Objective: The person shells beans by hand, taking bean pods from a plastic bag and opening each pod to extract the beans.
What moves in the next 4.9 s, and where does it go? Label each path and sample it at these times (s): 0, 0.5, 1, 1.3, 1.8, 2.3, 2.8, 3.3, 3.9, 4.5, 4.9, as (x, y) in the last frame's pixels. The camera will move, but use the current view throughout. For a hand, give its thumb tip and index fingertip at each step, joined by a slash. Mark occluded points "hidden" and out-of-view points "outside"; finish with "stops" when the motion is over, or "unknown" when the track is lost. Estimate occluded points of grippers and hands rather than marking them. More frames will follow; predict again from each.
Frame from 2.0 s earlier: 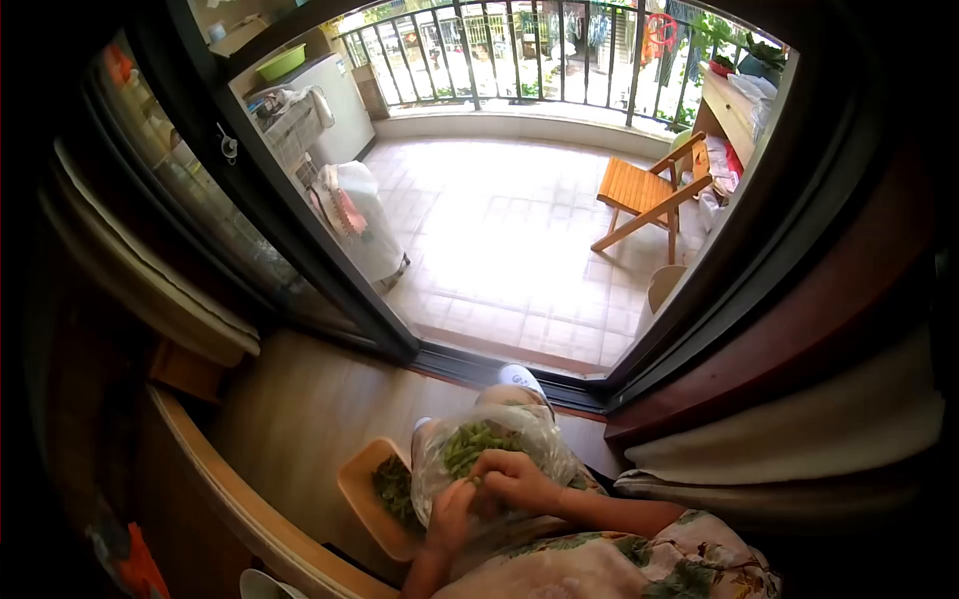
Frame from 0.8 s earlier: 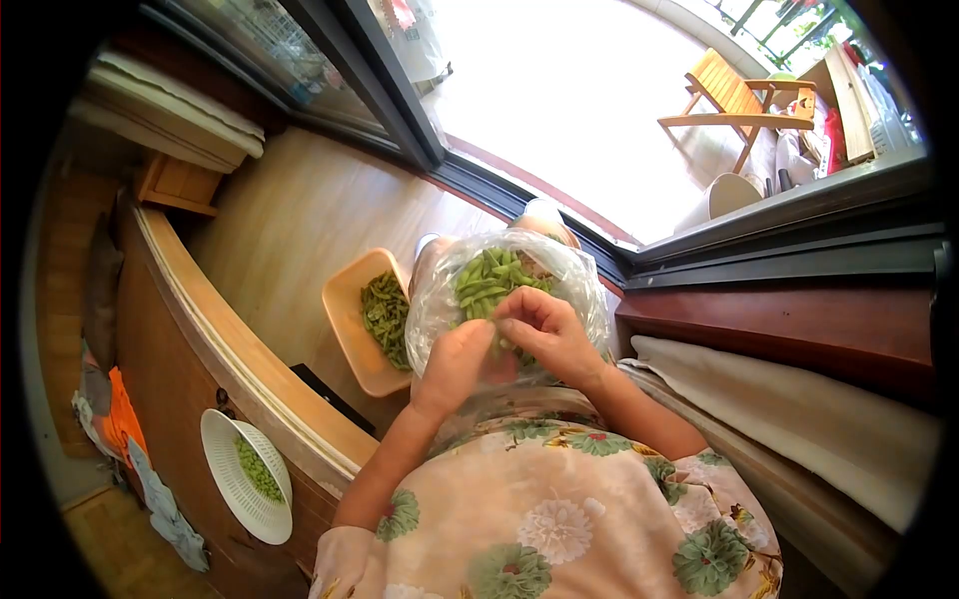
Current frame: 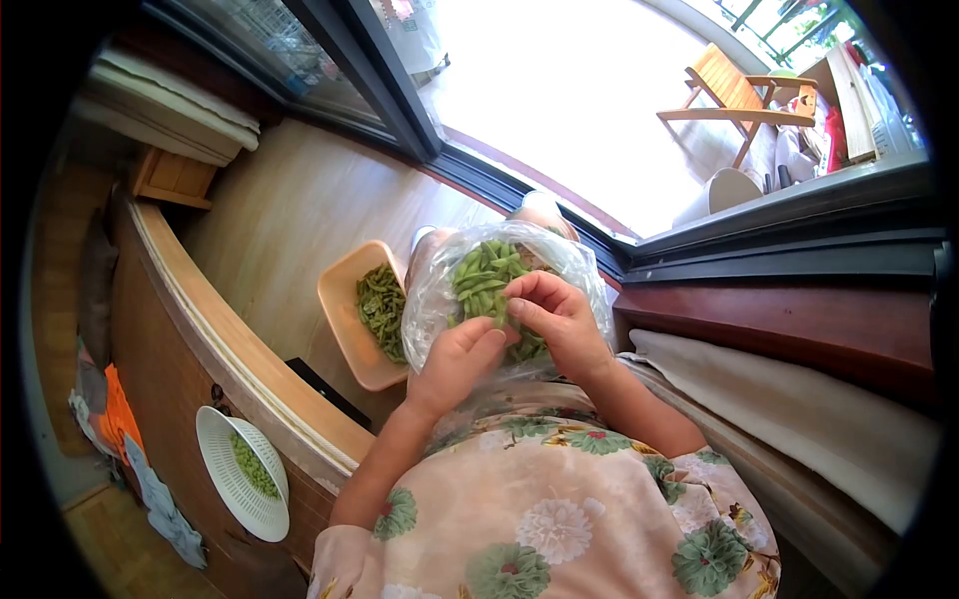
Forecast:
left hand: (493, 327)/(508, 345) (502, 333)/(499, 339) (496, 334)/(493, 334) (492, 332)/(492, 333) (482, 320)/(493, 341) (477, 314)/(504, 334) (480, 312)/(506, 333) (489, 324)/(507, 327) (503, 344)/(509, 315) (492, 326)/(503, 339) (485, 323)/(504, 335)
right hand: (515, 305)/(509, 295) (507, 317)/(503, 317) (506, 314)/(505, 316) (506, 317)/(505, 319) (508, 314)/(506, 316) (507, 313)/(507, 317) (507, 316)/(508, 319) (504, 317)/(506, 322) (518, 301)/(515, 306) (508, 322)/(503, 319) (506, 326)/(498, 321)

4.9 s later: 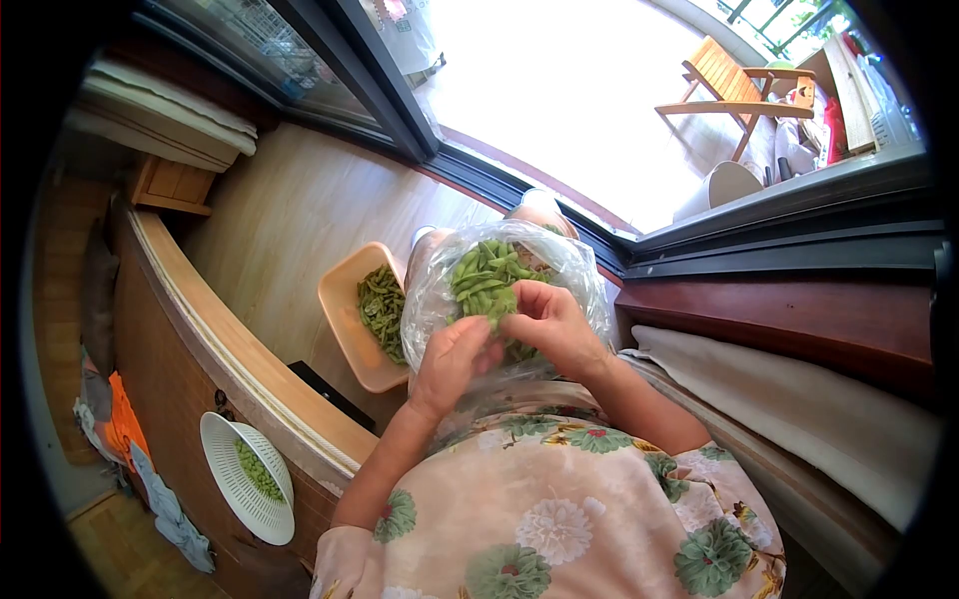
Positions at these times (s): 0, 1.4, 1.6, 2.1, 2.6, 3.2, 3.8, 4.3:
green bean pod: (498, 320) (509, 303) (512, 297) (503, 305) (326, 314) hidden hidden hidden
left hand: (483, 321)/(502, 333) (489, 327)/(506, 323) (488, 332)/(507, 317) (482, 328)/(498, 328) (339, 324)/(351, 311) (202, 418)/(204, 404) (214, 473)/(210, 467) (444, 311)/(449, 300)
right hand: (504, 323)/(496, 319) (505, 313)/(505, 306) (509, 306)/(508, 302) (497, 315)/(495, 303) (485, 324)/(478, 303) (494, 317)/(484, 305) (511, 300)/(502, 292) (526, 292)/(518, 286)

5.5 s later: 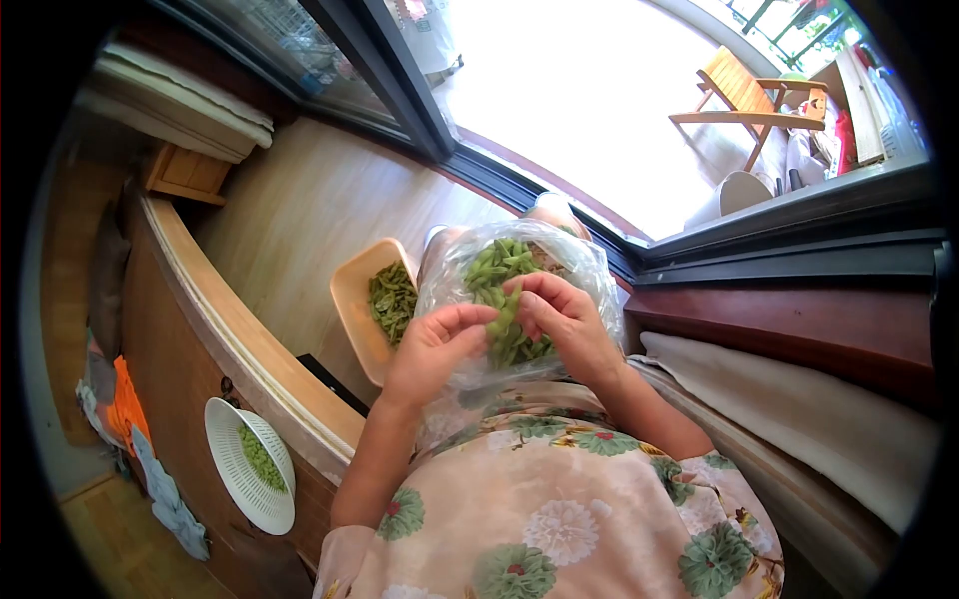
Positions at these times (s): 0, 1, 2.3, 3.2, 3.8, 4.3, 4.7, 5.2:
left hand: (482, 329)/(492, 313) (508, 332)/(500, 323) (495, 313)/(502, 333) (492, 309)/(515, 326) (506, 314)/(510, 343) (503, 316)/(523, 319) (507, 309)/(537, 317) (505, 316)/(526, 326)
right hand: (525, 295)/(513, 297) (519, 317)/(515, 316) (520, 320)/(515, 318) (523, 307)/(519, 307) (509, 312)/(512, 322) (516, 312)/(517, 322) (517, 313)/(520, 308) (516, 313)/(519, 308)

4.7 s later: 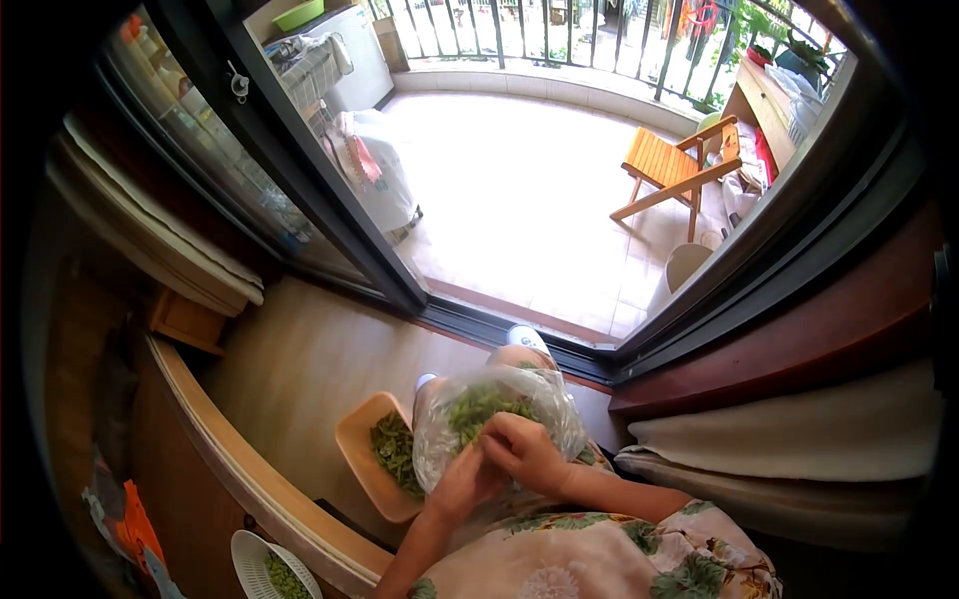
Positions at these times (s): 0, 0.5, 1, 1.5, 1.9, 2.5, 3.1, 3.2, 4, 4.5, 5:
left hand: (480, 438)/(506, 440) (480, 444)/(500, 448) (485, 458)/(497, 450) (479, 451)/(493, 446) (492, 456)/(499, 455) (482, 449)/(477, 452) (484, 454)/(478, 453) (485, 455)/(480, 455) (469, 445)/(482, 459) stops
right hand: (487, 440)/(489, 436) (487, 441)/(489, 436) (483, 443)/(486, 440) (494, 421)/(494, 426) (494, 424)/(494, 422) (489, 442)/(488, 442) (490, 445)/(492, 447) (490, 446)/(494, 447) (487, 445)/(485, 447) stops

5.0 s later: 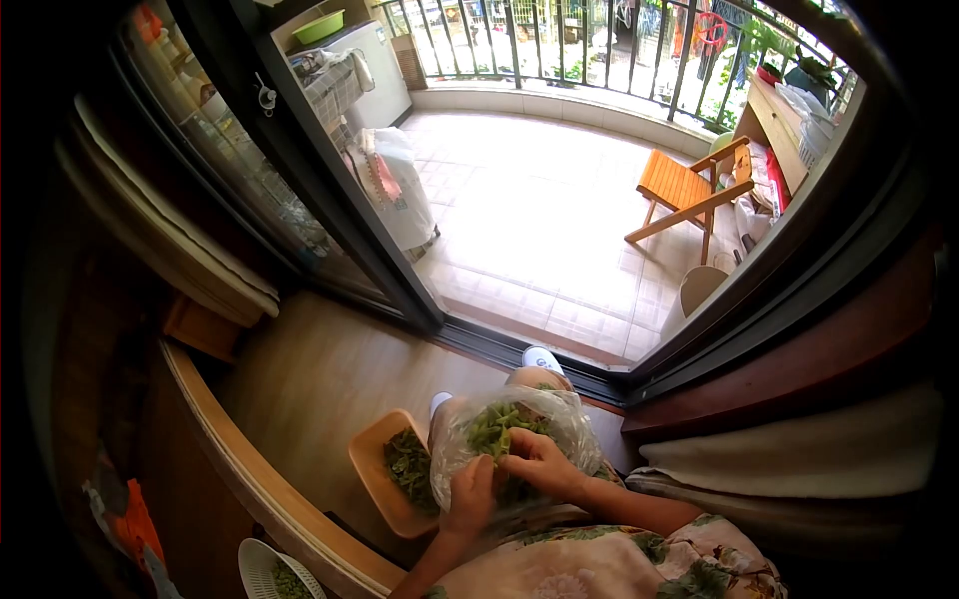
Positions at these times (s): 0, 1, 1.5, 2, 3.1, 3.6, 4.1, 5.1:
green bean pod: (501, 446) (514, 437) (514, 438) (514, 440) (510, 447) (482, 477) (422, 478) hidden
left hand: (486, 458)/(499, 476) (494, 468)/(501, 468) (290, 496)/(291, 485) (255, 565)/(250, 558) (251, 578)/(245, 570) (437, 506)/(425, 484) (429, 499)/(425, 484) (494, 464)/(490, 449)
right hand: (502, 460)/(495, 455) (514, 451)/(505, 442) (511, 450)/(505, 444) (514, 456)/(505, 446) (509, 455)/(503, 448) (481, 487)/(480, 482) (481, 489)/(472, 474) (523, 447)/(517, 445)

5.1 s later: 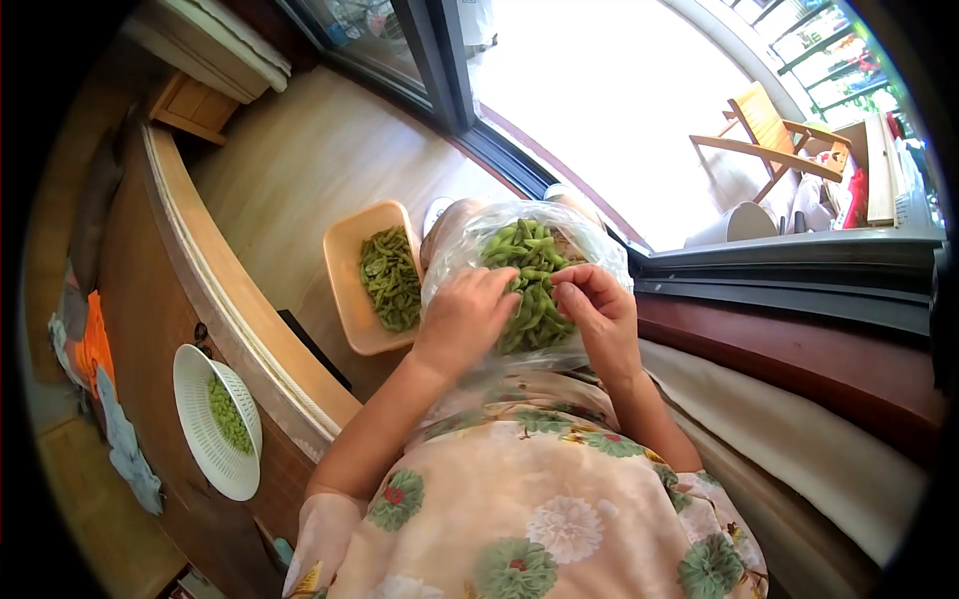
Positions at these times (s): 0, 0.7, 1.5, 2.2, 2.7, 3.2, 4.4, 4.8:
green bean pod: hidden (504, 283) (522, 298) (527, 313) (524, 316) (527, 312) (518, 306) (527, 299)
left hand: (514, 297)/(515, 275) (475, 275)/(484, 272) (512, 313)/(512, 297) (524, 326)/(517, 320) (522, 330)/(512, 328) (521, 327)/(512, 327) (504, 290)/(525, 304) (511, 293)/(533, 317)
right hand: (564, 288)/(556, 282) (532, 303)/(525, 293) (531, 308)/(525, 296) (535, 324)/(537, 320) (530, 327)/(535, 319) (535, 321)/(537, 314) (534, 305)/(532, 303) (545, 297)/(538, 295)

